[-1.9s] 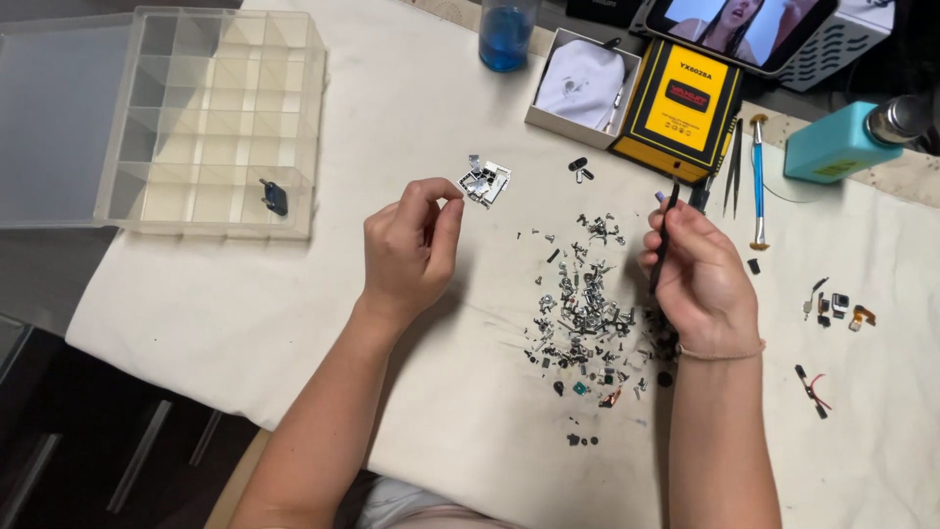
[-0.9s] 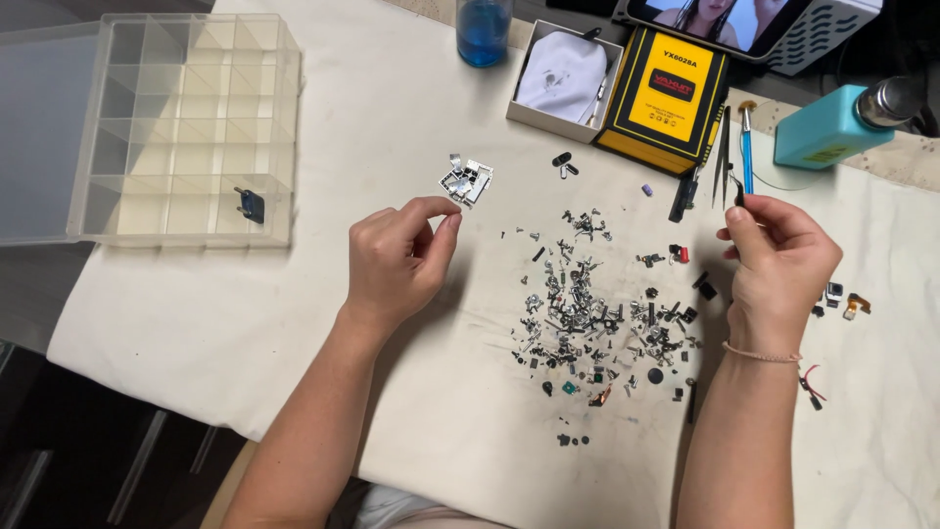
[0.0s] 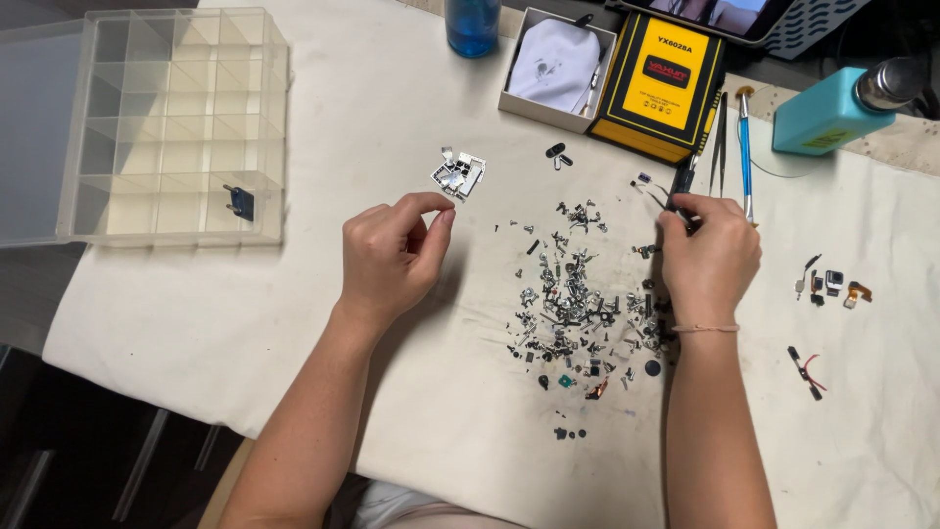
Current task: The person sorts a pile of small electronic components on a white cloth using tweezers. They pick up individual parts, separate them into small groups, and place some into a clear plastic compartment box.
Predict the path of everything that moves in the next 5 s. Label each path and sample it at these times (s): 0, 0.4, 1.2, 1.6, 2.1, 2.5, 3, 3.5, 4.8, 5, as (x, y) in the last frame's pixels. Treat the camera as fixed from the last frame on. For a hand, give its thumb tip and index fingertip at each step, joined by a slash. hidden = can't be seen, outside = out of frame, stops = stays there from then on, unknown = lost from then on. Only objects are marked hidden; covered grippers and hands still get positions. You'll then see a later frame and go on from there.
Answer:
black curved tweezers: (680, 213) (633, 234) (626, 235) (633, 231) (683, 213) (679, 208) (686, 213) (869, 402) (721, 364) (711, 357)
right hand: (669, 218)/(677, 200) (616, 239)/(609, 219) (608, 232)/(599, 224) (616, 231)/(615, 216) (670, 207)/(674, 201) (676, 208)/(675, 196) (679, 213)/(679, 202) (862, 399)/(862, 391) (706, 358)/(712, 340) (696, 355)/(702, 339)

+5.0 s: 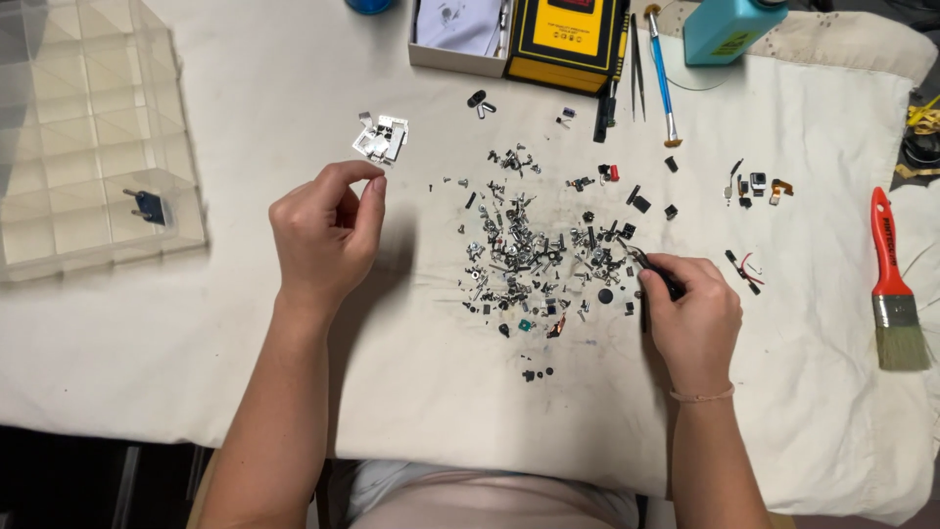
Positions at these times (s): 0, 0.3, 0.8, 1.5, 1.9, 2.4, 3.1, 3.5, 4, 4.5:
black curved tweezers: (662, 273) (664, 273) (648, 267) (626, 271) (623, 267) (606, 272) (790, 308) (801, 324) (672, 352) (678, 347)
tiny silver metal part: hidden hidden hidden hidden (601, 246) (604, 243) (759, 285) (722, 281) stops
left hand: (371, 180)/(379, 179) (371, 180)/(380, 175) (372, 183)/(380, 187) (393, 194)/(399, 191) (393, 195)/(398, 195) (390, 197)/(396, 195) (387, 196)/(392, 201) stops
right hand: (649, 275)/(652, 257) (653, 273)/(652, 258) (651, 240)/(651, 234) (600, 250)/(604, 243) (602, 258)/(605, 252) (608, 259)/(611, 248) (781, 303)/(785, 294) (785, 318)/(796, 292) (661, 352)/(663, 341) (674, 349)/(675, 341)

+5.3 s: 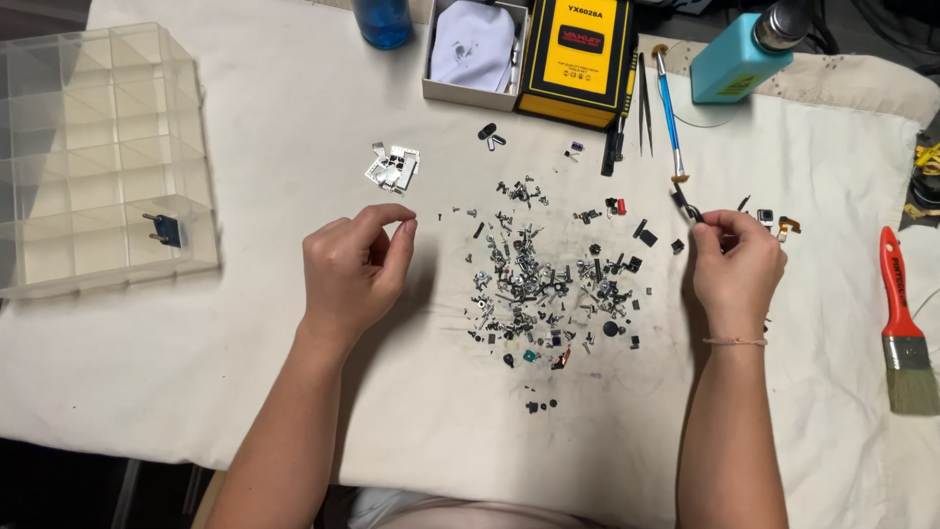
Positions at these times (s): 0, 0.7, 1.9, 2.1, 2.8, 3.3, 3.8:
black curved tweezers: (702, 222) (678, 234) (698, 236) (689, 247) (674, 245) (689, 230) (649, 224)
small red and black component: (620, 206) (620, 206) (678, 209) stops
short black rectangular bar: (640, 228) (640, 228) (640, 228) (640, 228) (648, 221) (667, 207) hidden
right hand: (703, 227)/(702, 224) (666, 229)/(672, 217) (687, 232)/(695, 221) (675, 242)/(683, 232) (667, 245)/(672, 239) (685, 229)/(688, 222) (634, 220)/(636, 207)

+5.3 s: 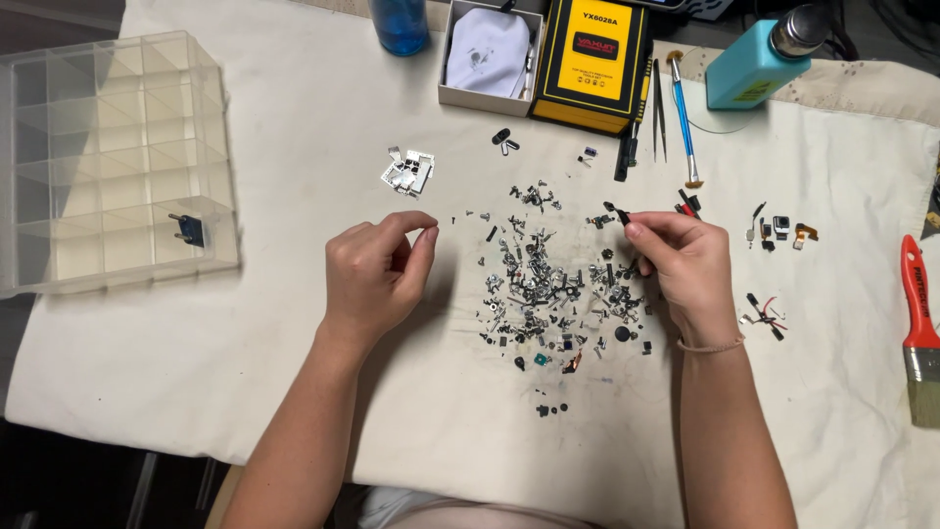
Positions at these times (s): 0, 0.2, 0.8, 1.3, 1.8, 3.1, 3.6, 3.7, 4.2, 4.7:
black curved tweezers: (634, 235) (641, 253) (656, 228) (647, 235) (450, 250) (538, 241) (527, 236) (536, 236) (583, 199) (544, 147)
small irregular black component: (609, 206) (610, 205) (625, 196) (630, 201) (409, 241) hidden hidden hidden hidden hidden
small black oblong button: (491, 234) (491, 234) (491, 234) (491, 234) (491, 234) (491, 234) (488, 233) (492, 227) (547, 177) (500, 141)
left hand: (426, 230)/(432, 228) (427, 228)/(431, 225) (428, 229)/(432, 226) (406, 217)/(412, 214) (288, 179)/(287, 171) (393, 206)/(398, 201) (393, 206)/(397, 200) (394, 205)/(399, 200) (392, 206)/(397, 201) (387, 211)/(389, 202)
right hand: (628, 230)/(629, 218) (626, 229)/(625, 220) (643, 214)/(649, 208) (643, 226)/(652, 216) (431, 252)/(428, 243) (525, 240)/(519, 230) (521, 231)/(513, 231) (523, 230)/(517, 226) (574, 194)/(574, 182) (533, 150)/(535, 139)

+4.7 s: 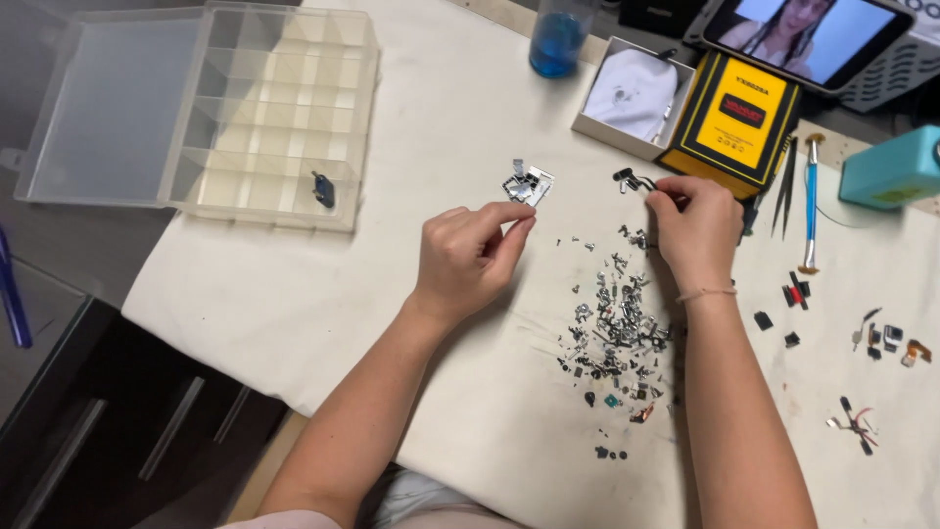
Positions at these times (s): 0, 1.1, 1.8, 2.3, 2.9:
black curved tweezers: (665, 195) (810, 370) (797, 361) (828, 403) (758, 403)
small black oblong button: (627, 179) (654, 191) stops
flat black square component: (764, 320) (764, 320) (770, 325) (758, 361) (678, 374)
left hand: (524, 220)/(530, 213) (527, 232)/(538, 229) (532, 236)/(543, 234) (540, 239)/(546, 242) (666, 388)/(676, 357)
right hand: (653, 195)/(658, 186) (793, 359)/(802, 341) (783, 347)/(788, 338) (804, 379)/(779, 377) (701, 376)/(696, 383)

